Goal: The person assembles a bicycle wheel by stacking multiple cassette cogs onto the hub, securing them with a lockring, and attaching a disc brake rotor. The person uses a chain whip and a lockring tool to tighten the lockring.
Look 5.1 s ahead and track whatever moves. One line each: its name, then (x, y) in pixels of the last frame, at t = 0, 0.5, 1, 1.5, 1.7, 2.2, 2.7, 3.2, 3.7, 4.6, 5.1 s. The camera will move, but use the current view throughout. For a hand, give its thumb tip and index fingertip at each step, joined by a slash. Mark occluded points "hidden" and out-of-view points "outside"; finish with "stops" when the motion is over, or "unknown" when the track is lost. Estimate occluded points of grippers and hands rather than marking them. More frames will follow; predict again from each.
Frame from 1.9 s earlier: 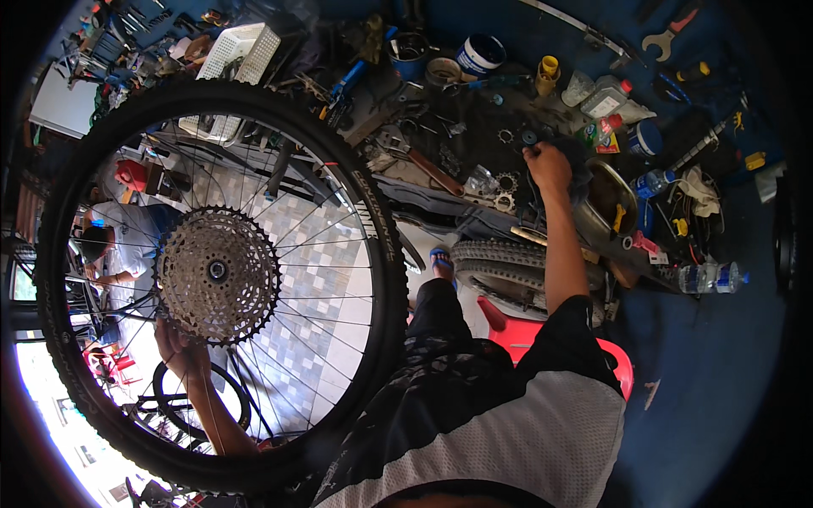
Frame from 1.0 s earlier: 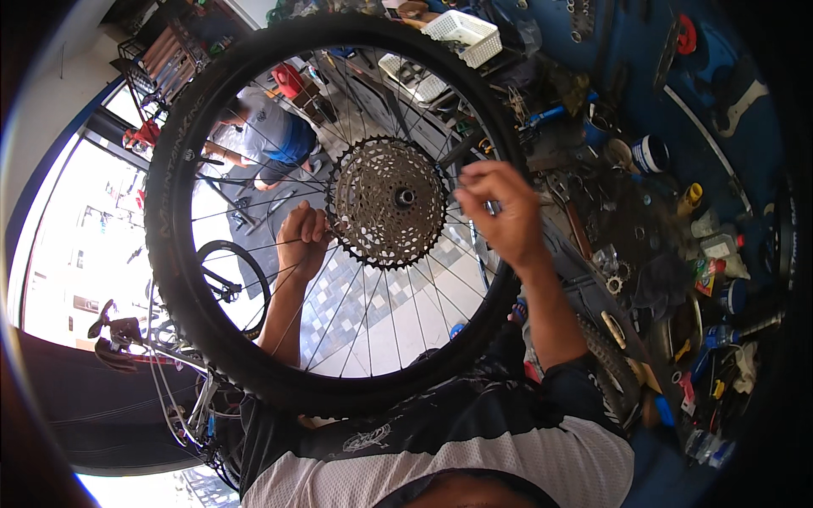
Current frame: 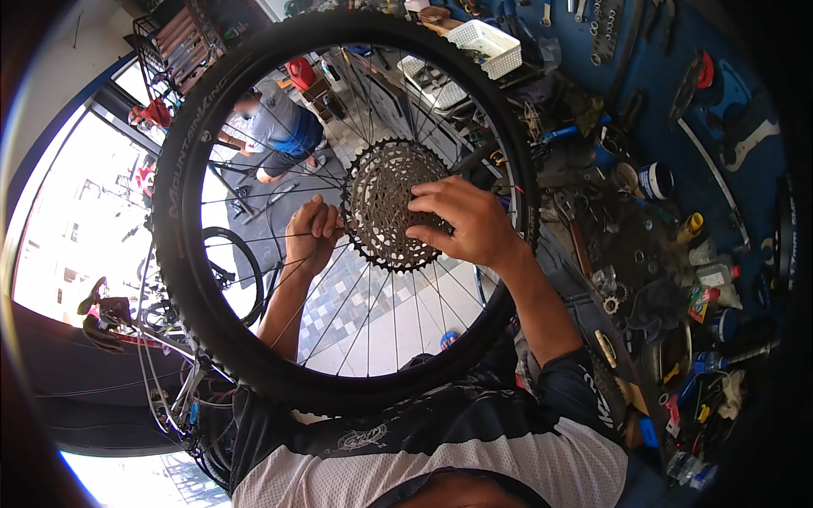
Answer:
bicycle wheel with black tire and cassette: (400, 203) (400, 204) (382, 204) (379, 201) (380, 201) (386, 200) (394, 203) stops
larger silver cassette cog: (620, 291) (620, 291) (620, 291) (618, 292) (618, 294) (632, 285) (585, 211) (452, 200) (422, 197) stops
left hand: (316, 194)/(310, 228) (314, 194)/(311, 232) (300, 196)/(296, 217) (296, 194)/(291, 215) (297, 192)/(293, 213) (299, 192)/(294, 214) (308, 194)/(304, 220) (312, 193)/(309, 229) stops
right hand: (417, 226)/(420, 208) (416, 218)/(412, 191) (431, 235)/(444, 189) (626, 292)/(634, 288) (619, 297)/(628, 294) (631, 289)/(638, 287) (580, 234)/(595, 193) (457, 225)/(459, 173) (425, 223)/(428, 176) (423, 230)/(425, 182) (427, 229)/(427, 183)

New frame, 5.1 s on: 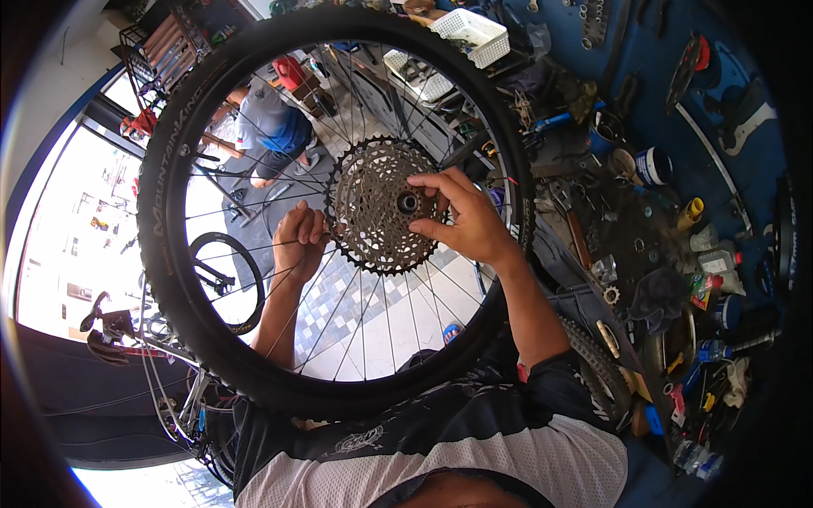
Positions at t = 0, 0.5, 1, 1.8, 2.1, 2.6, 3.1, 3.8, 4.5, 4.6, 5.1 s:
bicycle wheel with black tire and cassette: (387, 203) (386, 203) (387, 203) (362, 205) (364, 203) (367, 203) (370, 201) (385, 205) (391, 205) stops
medium silver cassette cog: (611, 295) (611, 295) (611, 295) (611, 295) (611, 295) (620, 289) (640, 279) (553, 240) (489, 224) (480, 226) (449, 215)
left hand: (299, 200)/(297, 237) (299, 198)/(297, 234) (299, 199)/(297, 236) (281, 202)/(276, 231) (280, 199)/(275, 225) (283, 201)/(279, 221) (286, 199)/(281, 220) (294, 201)/(289, 232) (299, 200)/(297, 238) stops
right hand: (417, 229)/(414, 182) (416, 228)/(414, 182) (413, 223)/(412, 183) (631, 270)/(638, 263) (638, 259)/(643, 254) (619, 293)/(622, 282) (636, 276)/(645, 268) (572, 243)/(545, 204) (517, 229)/(495, 192) (512, 225)/(485, 186) (464, 228)/(452, 188)

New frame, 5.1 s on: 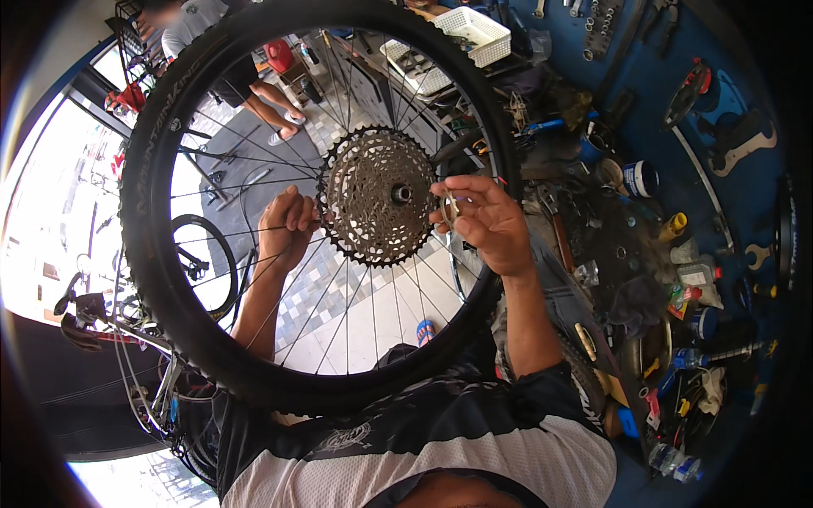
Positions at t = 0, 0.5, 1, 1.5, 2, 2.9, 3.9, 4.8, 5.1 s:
bicycle wheel with black tire and cassette: (382, 194) (379, 194) (376, 195) (379, 195) (381, 194) (359, 196) (378, 200) (382, 195) (384, 194)
medium silver cassette cog: (448, 208) (400, 194) (401, 194) (405, 195) (406, 194) hidden hidden hidden hidden
smallest silver cassette cog: (621, 251) (621, 251) (621, 251) (621, 251) (621, 251) (621, 251) (611, 203) (447, 201) (450, 205)
left hand: (289, 185)/(285, 225) (290, 182)/(286, 221) (286, 184)/(281, 224) (288, 184)/(284, 226) (290, 183)/(285, 225) (269, 188)/(266, 214) (285, 189)/(279, 227) (291, 182)/(286, 222) (290, 182)/(287, 222)
right hand: (459, 223)/(449, 182) (397, 212)/(401, 175) (395, 210)/(403, 177) (400, 215)/(403, 179) (397, 213)/(405, 178) (581, 209)/(588, 199) (613, 212)/(617, 193) (474, 208)/(446, 173) (467, 221)/(457, 177)

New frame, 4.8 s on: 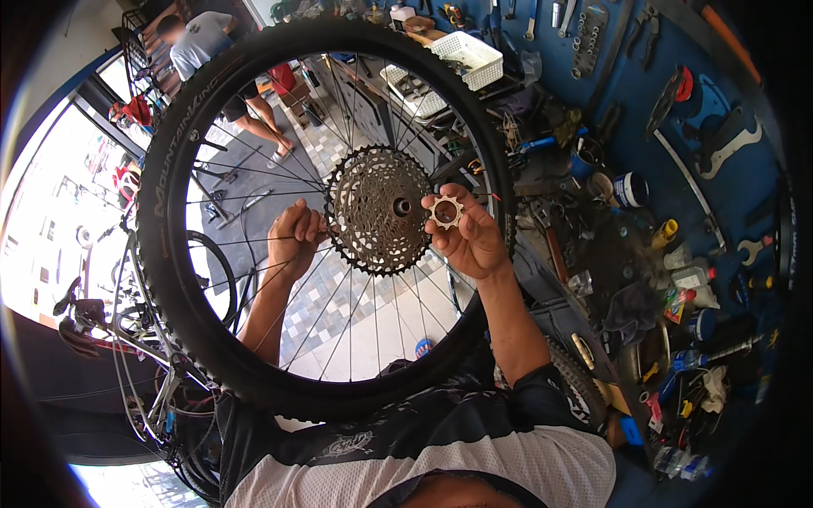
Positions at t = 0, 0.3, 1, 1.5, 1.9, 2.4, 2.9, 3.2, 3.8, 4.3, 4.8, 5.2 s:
smallest silver cassette cog: (445, 212) (448, 216) (461, 211) (448, 201) (442, 203) (417, 200) (408, 204) (407, 204) (404, 206) (404, 207) (404, 209) (410, 216)
right hand: (470, 218)/(444, 187) (463, 231)/(454, 191) (484, 208)/(455, 186) (468, 208)/(455, 175) (455, 217)/(441, 178) (416, 217)/(422, 182) (403, 217)/(415, 191) (398, 219)/(414, 193) (406, 226)/(413, 191) (408, 228)/(413, 192) (415, 219)/(419, 201) (418, 214)/(424, 205)

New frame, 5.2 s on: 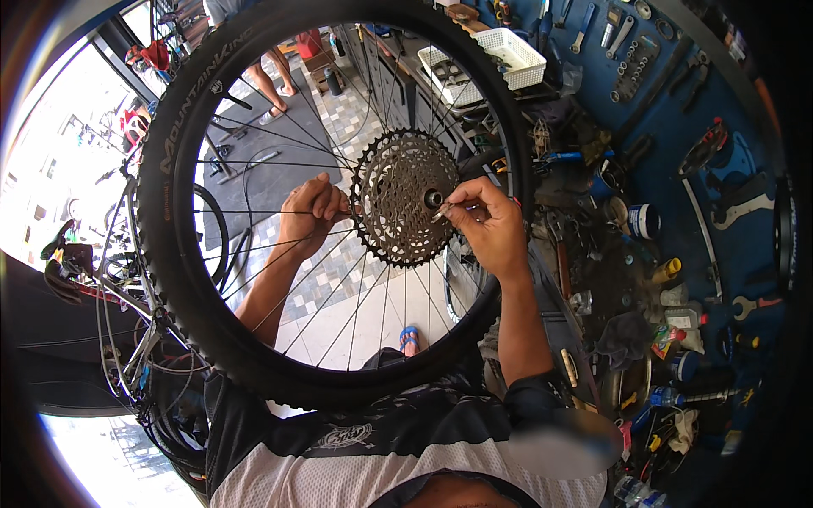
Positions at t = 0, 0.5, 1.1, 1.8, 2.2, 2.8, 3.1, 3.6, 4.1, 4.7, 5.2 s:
right hand: (446, 208)/(454, 200) (448, 200)/(446, 192) (439, 212)/(444, 188) (431, 214)/(446, 189) (431, 214)/(447, 191) (435, 214)/(446, 189) (432, 213)/(445, 189) (432, 213)/(443, 186) (431, 215)/(447, 181) (434, 211)/(446, 186) (433, 210)/(445, 189)

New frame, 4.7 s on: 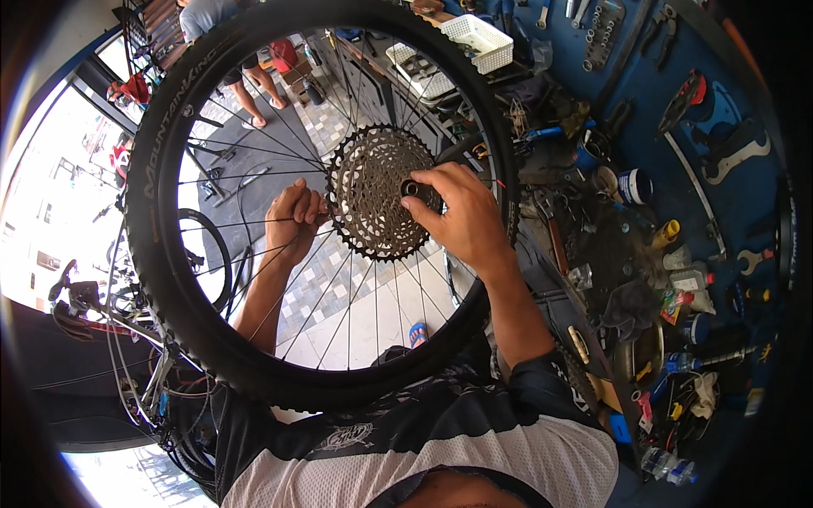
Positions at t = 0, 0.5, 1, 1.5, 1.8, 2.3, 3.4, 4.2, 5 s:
bicycle wheel with black tire and cassette: (387, 190) (386, 191) (362, 191) (361, 190) (360, 191) (363, 188) (383, 190) stops
dark gray rag: (629, 307) (629, 307) (629, 307) (628, 304) (635, 302) (658, 235) (568, 205) stops
left hand: (297, 179)/(293, 216) (297, 177)/(292, 217) (276, 184)/(272, 205) (279, 183)/(274, 204) (276, 183)/(271, 203) (279, 181)/(273, 202) (292, 176)/(287, 212) (296, 181)/(293, 218) (297, 179)/(291, 211)
right hand: (411, 203)/(419, 177) (410, 201)/(419, 179) (466, 220)/(480, 189) (624, 299)/(638, 285) (654, 286)/(657, 282) (684, 195)/(687, 205) (588, 230)/(596, 206) (408, 206)/(407, 179) (411, 203)/(411, 181)

